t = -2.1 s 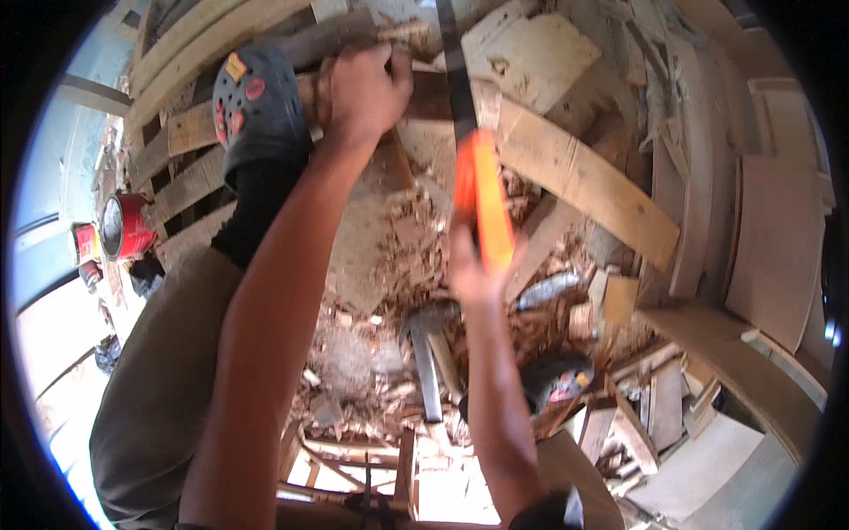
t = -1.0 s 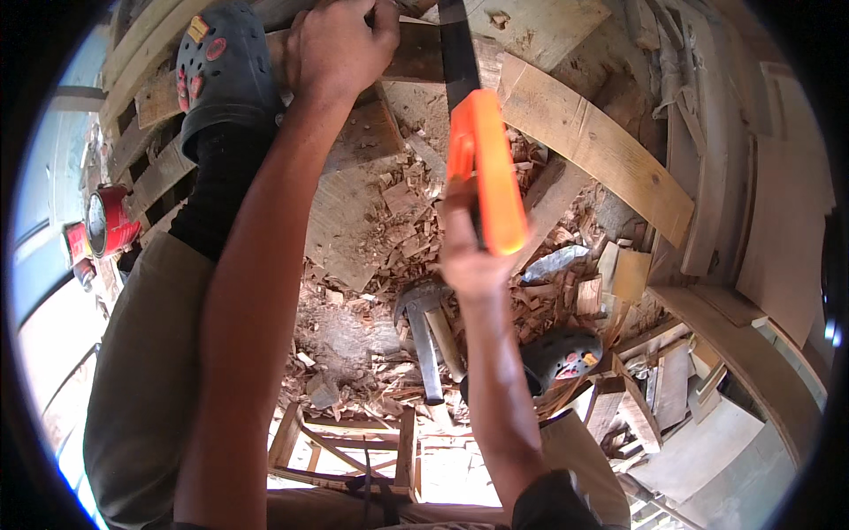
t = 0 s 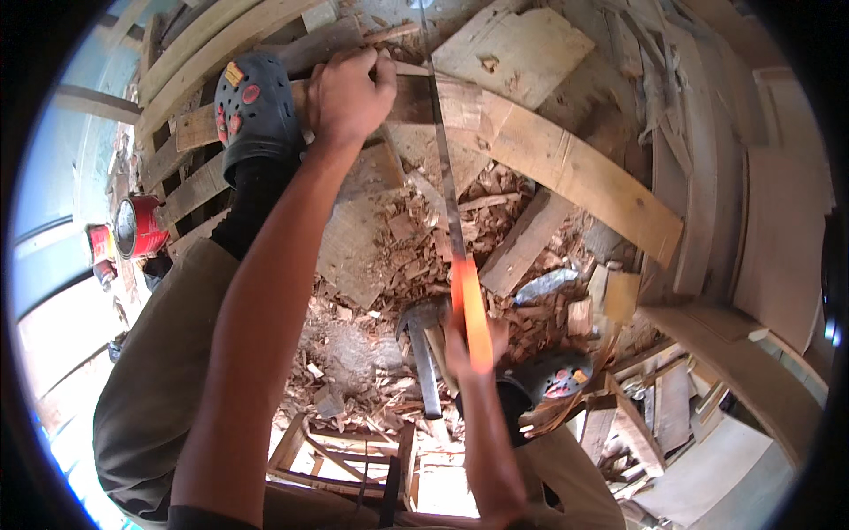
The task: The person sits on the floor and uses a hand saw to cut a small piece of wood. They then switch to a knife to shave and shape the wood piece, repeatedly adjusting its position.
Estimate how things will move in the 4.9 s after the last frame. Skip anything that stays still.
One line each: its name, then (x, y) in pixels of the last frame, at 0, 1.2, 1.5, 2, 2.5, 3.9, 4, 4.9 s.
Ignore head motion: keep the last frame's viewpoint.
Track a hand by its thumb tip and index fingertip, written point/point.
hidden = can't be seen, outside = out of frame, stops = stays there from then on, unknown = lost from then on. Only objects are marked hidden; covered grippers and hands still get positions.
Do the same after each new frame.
hand saw with orange handle: (454, 225) (458, 142) (692, 237) (553, 284) stops
thick wooden beam piece: (308, 103) (320, 92) (330, 96) (231, 52) hidden (191, 342) (175, 353) (192, 454)
long machete knife with wooden handle: (427, 382) (427, 382) (427, 382) (427, 382) (443, 342) outside outside outside
left hand: (387, 56)/(375, 60) (408, 83)/(398, 88) (438, 138)/(424, 81) (347, 60)/outside unknown
right hand: (443, 298)/(445, 290) (429, 256)/(423, 254) (558, 280)/(570, 280) (461, 353)/(484, 341) (441, 373)/(456, 370) outside/(342, 521) outside outside/(269, 514)

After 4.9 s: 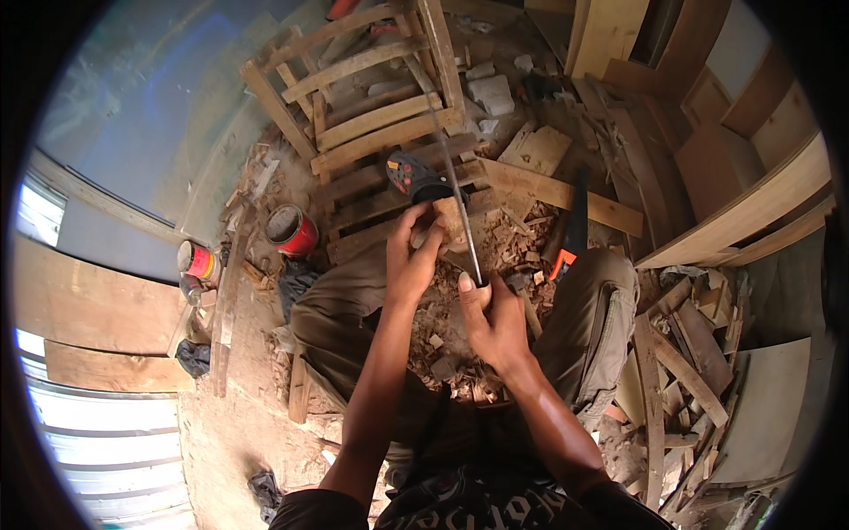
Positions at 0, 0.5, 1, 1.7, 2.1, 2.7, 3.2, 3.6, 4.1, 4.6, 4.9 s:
thick wooden beam piece: (450, 228) (457, 226) (457, 219) (457, 227) (463, 235) (447, 233) (447, 244) (451, 236) (449, 241) (427, 243) (429, 232)
long machete knife with wooden handle: (462, 212) (486, 168) (465, 191) (465, 196) (472, 224) (469, 229) (523, 194) (486, 178) (467, 185) (438, 202) (431, 203)
left hand: (442, 216)/(436, 207) (448, 215)/(440, 206) (449, 209)/(442, 201) (450, 216)/(441, 206) (457, 228)/(446, 210) (434, 228)/(428, 214) (426, 243)/(417, 227) (439, 234)/(427, 220) (432, 240)/(425, 226) (405, 243)/(408, 231) (408, 233)/(408, 224)
right hand: (462, 280)/(473, 288) (472, 280)/(479, 273) (476, 259)/(484, 284) (482, 263)/(483, 295) (480, 281)/(490, 305) (466, 289)/(476, 303) (471, 303)/(473, 308) (474, 296)/(485, 307) (474, 287)/(474, 303) (473, 284)/(457, 310) (467, 284)/(463, 300)

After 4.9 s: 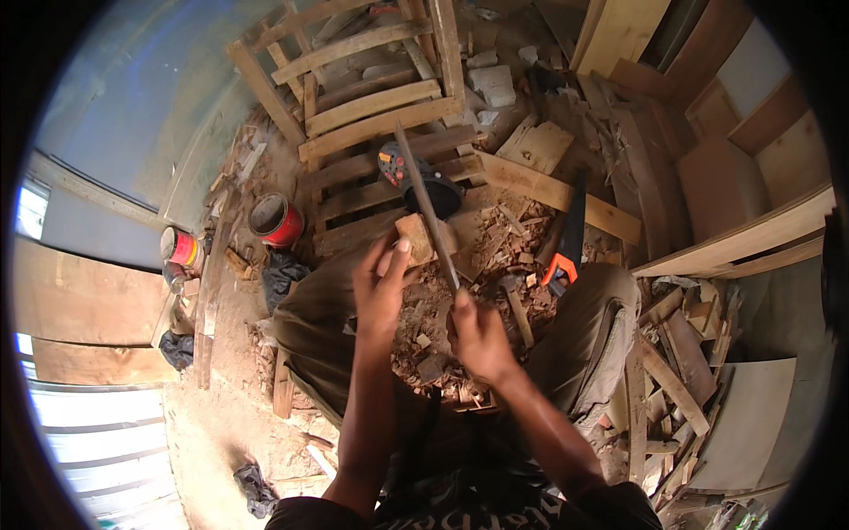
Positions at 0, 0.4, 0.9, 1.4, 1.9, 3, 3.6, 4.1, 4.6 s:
thick wooden beam piece: (422, 240) (429, 240) (423, 240) (421, 246) (424, 247) (438, 240) stops
long machete knife with wooden handle: (428, 219) (523, 167) (494, 187) (477, 191) (466, 177) (445, 212) (476, 174) (442, 205) (445, 206)
left hand: (400, 243)/(400, 230) (407, 242)/(410, 231) (394, 241)/(400, 231) (390, 249)/(390, 232) (401, 251)/(398, 234) (429, 239)/(419, 220) stops
right hand: (463, 303)/(456, 316) (504, 291)/(478, 314) (512, 306)/(473, 329) (485, 313)/(464, 338) (477, 301)/(462, 324) (476, 278)/(469, 319) (498, 289)/(483, 306) (477, 282)/(474, 320) (470, 285)/(471, 309)

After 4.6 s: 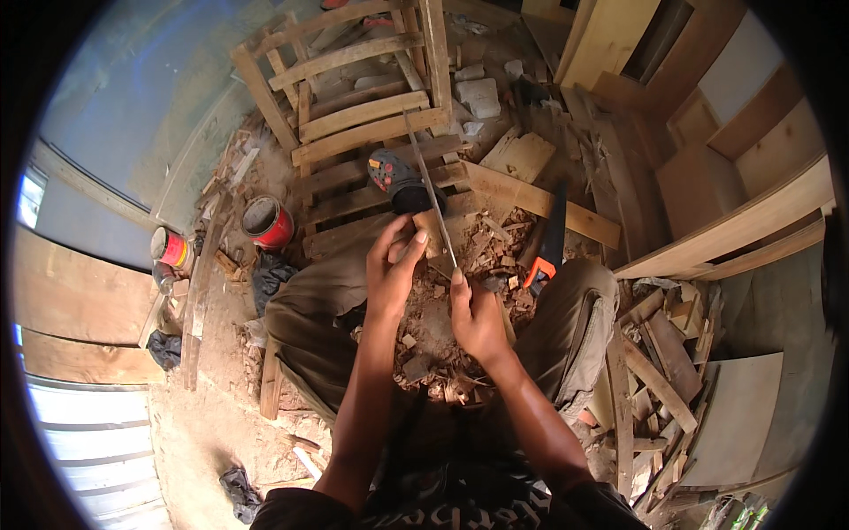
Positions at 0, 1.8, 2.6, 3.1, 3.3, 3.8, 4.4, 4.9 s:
thick wooden beam piece: (428, 235) (435, 231) (437, 238) (436, 220) (427, 217) (439, 201) (450, 215) (455, 213)
long machete knife with wooden handle: (434, 205) (502, 179) (441, 214) (440, 195) (424, 194) (449, 188) (466, 192) (473, 199)
left hand: (422, 231)/(411, 215) (422, 225)/(414, 213) (429, 234)/(418, 218) (431, 216)/(421, 203) (420, 213)/(412, 200) (439, 205)/(426, 188) (442, 207)/(434, 198) (448, 209)/(438, 199)
right hand: (456, 278)/(457, 302) (472, 292)/(466, 288) (467, 284)/(466, 307) (458, 257)/(459, 282) (434, 257)/(443, 279) (448, 252)/(453, 274) (471, 267)/(466, 284) (479, 261)/(476, 278)

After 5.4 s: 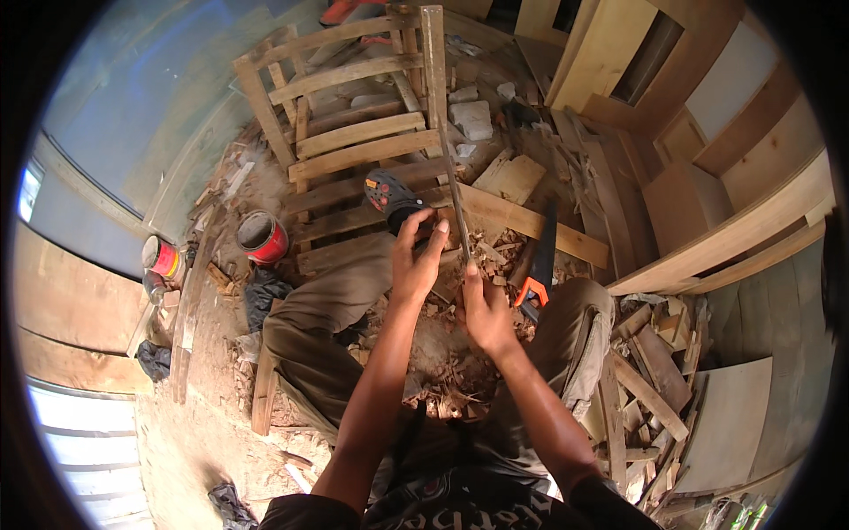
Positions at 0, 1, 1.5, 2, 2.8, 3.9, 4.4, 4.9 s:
thick wooden beam piece: (448, 231) (450, 216) (449, 230) (446, 227) (403, 256) (447, 253) (445, 250) (444, 234)
long machete knife with wooden handle: (456, 201) (488, 192) (458, 202) (559, 148) (436, 234) (492, 193) (455, 223) (548, 158)
left hand: (444, 224)/(435, 215) (444, 207)/(436, 202) (444, 221)/(432, 211) (438, 223)/(426, 211) (375, 248)/(372, 234) (440, 249)/(430, 236) (438, 243)/(432, 231) (434, 224)/(425, 214)
right hand: (471, 265)/(465, 304) (490, 272)/(472, 299) (472, 265)/(472, 301) (533, 243)/(496, 277) (444, 306)/(438, 330) (484, 299)/(484, 295) (463, 295)/(458, 317) (493, 285)/(487, 275)

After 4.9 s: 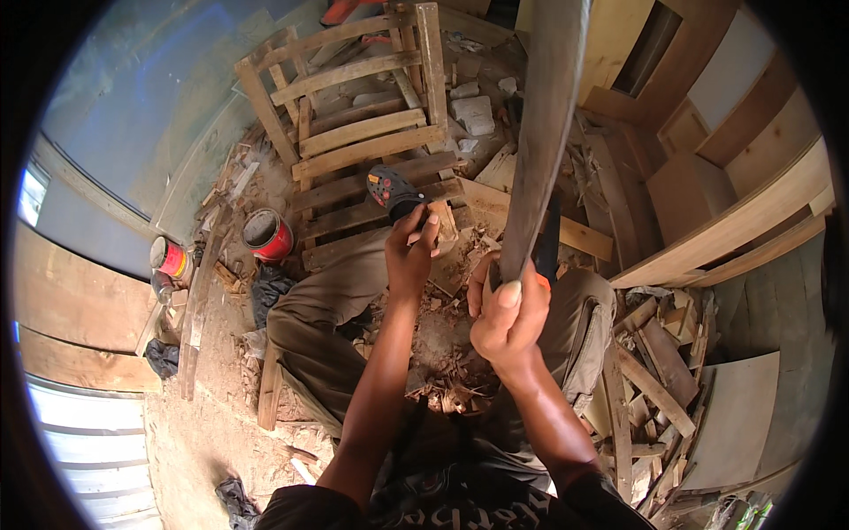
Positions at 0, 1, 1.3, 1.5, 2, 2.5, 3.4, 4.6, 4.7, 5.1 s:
thick wooden beam piece: (443, 227) (431, 242) (434, 248) (433, 237) (434, 238) (413, 249) (401, 283) (439, 238) stops
long machete knife with wooden handle: (540, 146) (485, 174) (439, 214) (437, 206) (447, 221) (444, 222) (456, 201) (457, 193) (468, 181) (448, 213)
left hand: (433, 216)/(424, 207) (419, 236)/(415, 224) (425, 240)/(419, 225) (425, 229)/(417, 215) (425, 231)/(413, 219) (392, 246)/(388, 232) (383, 283)/(380, 264) (430, 230)/(422, 219) stops
right hand: (487, 273)/(482, 264) (460, 290)/(466, 282) (452, 286)/(452, 309) (462, 270)/(465, 299) (464, 285)/(468, 307) (448, 287)/(455, 305) (430, 256)/(427, 262) (455, 290)/(468, 293) (454, 296)/(464, 285) (456, 279)/(453, 307)

